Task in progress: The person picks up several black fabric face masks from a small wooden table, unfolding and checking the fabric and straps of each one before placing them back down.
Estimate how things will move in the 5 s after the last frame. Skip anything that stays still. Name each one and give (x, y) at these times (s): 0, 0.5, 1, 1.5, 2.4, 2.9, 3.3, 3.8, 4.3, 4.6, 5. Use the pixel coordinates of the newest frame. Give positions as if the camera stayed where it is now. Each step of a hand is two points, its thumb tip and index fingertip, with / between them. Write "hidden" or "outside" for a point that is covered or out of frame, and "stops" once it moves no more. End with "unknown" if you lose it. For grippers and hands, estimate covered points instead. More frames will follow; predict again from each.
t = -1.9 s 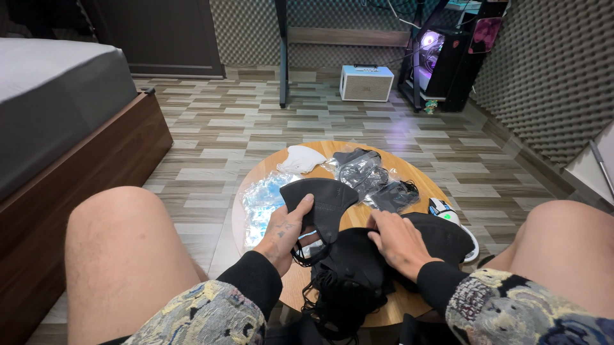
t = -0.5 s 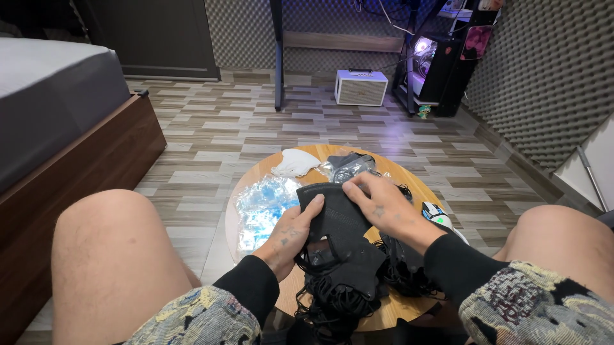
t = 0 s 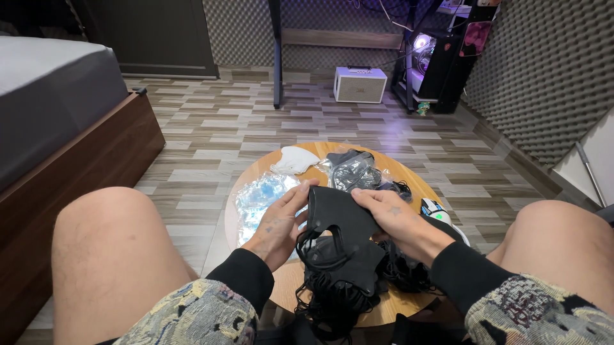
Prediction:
stack of black face masks: (338, 213) (336, 210) (314, 201) (314, 199) (310, 196) (309, 194) (321, 201) (333, 207) (336, 207) (335, 204) (315, 204)
black fabric face mask: hidden hidden (347, 255) (346, 255) (357, 220) (364, 206) (330, 207) (334, 210) hidden hidden hidden
left hand: (308, 181)/(318, 180) (329, 189)/(338, 202) (308, 193)/(304, 200) (305, 192)/(304, 199) (303, 187)/(300, 195) (309, 183)/(308, 196) (325, 188)/(335, 203) (327, 188)/(335, 201) (310, 178)/(318, 177) (315, 170)/(325, 187) (313, 193)/(310, 208)
right hand: (352, 193)/(344, 206) (348, 184)/(345, 201) (353, 223)/(355, 217) (352, 254)/(357, 241) (365, 203)/(362, 198) (366, 183)/(359, 184) (336, 189)/(345, 187) (339, 180)/(339, 190) (345, 188)/(337, 204) (343, 181)/(336, 191) (354, 215)/(355, 217)

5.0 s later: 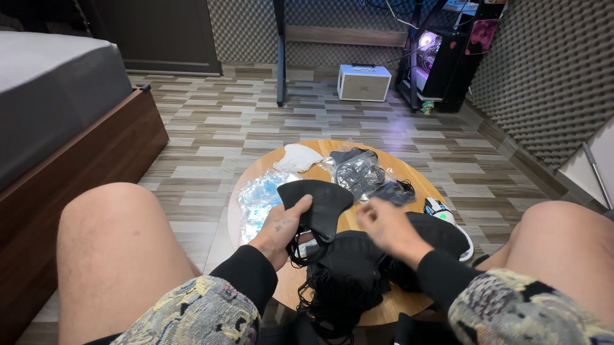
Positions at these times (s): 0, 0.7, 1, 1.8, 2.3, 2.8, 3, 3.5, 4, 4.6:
stack of black face masks: (319, 202) (316, 197) (318, 198) (326, 203) (334, 203) (341, 201) (342, 201) (341, 199) (316, 191) (319, 191)
black fabric face mask: (351, 252) (351, 251) (353, 238) (335, 211) (337, 207) hidden hidden hidden hidden hidden
left hand: (317, 191)/(314, 206) (308, 189)/(313, 198) (315, 184)/(311, 199) (334, 205)/(331, 213) (327, 172)/(341, 202) (313, 168)/(322, 174) (313, 169)/(322, 168) (341, 182)/(342, 195) (314, 188)/(311, 198) (319, 187)/(315, 196)
right hand: (358, 213)/(359, 215) (356, 257)/(363, 234) (362, 236)/(366, 224) (343, 188)/(342, 184) (347, 183)/(352, 178) (358, 181)/(353, 195) (356, 182)/(347, 196) (352, 180)/(347, 186) (359, 236)/(362, 221) (358, 257)/(364, 232)

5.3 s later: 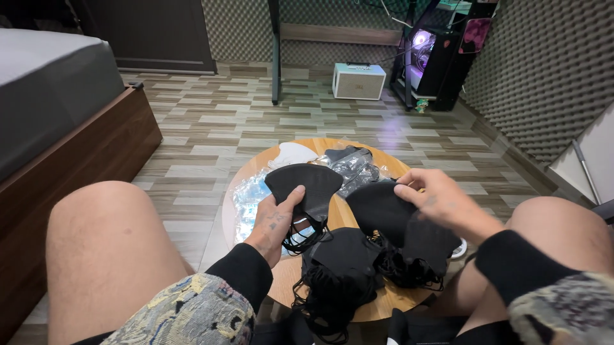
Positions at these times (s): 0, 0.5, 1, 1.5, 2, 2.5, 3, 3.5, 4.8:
stack of black face masks: (307, 186) (313, 188) (324, 197) (334, 200) (337, 202) (330, 197) (313, 195) (315, 194) (310, 186)
black fabric face mask: (386, 207) (333, 214) (330, 203) (336, 203) hidden hidden hidden hidden hidden
black fabric face mask: (342, 249) (342, 249) (342, 249) (342, 249) (342, 249) (342, 249) (342, 249) (342, 246) (346, 213)
left hand: (307, 183)/(304, 193) (328, 197)/(323, 205) (336, 207)/(334, 210) (332, 186)/(333, 202) (307, 172)/(319, 174) (330, 192)/(328, 205) (312, 190)/(308, 199) (314, 189)/(308, 197) (324, 192)/(323, 205)
right hand: (395, 190)/(394, 191) (340, 193)/(342, 190) (348, 184)/(354, 187) (348, 184)/(349, 183) (351, 185)/(341, 194) (359, 169)/(346, 183) (348, 256)/(353, 234) (354, 244)/(362, 228) (359, 183)/(354, 187)

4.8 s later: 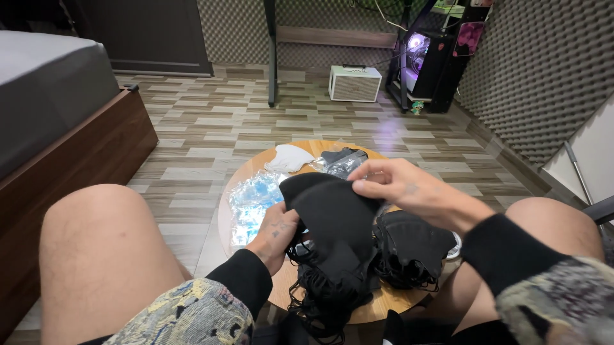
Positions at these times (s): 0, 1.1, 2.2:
stack of black face masks: (306, 188) (331, 206) (311, 194)
left hand: (320, 193)/(319, 206) (327, 186)/(326, 195) (314, 195)/(308, 207)
right hand: (355, 185)/(349, 188) (341, 188)/(338, 193) (357, 189)/(352, 197)

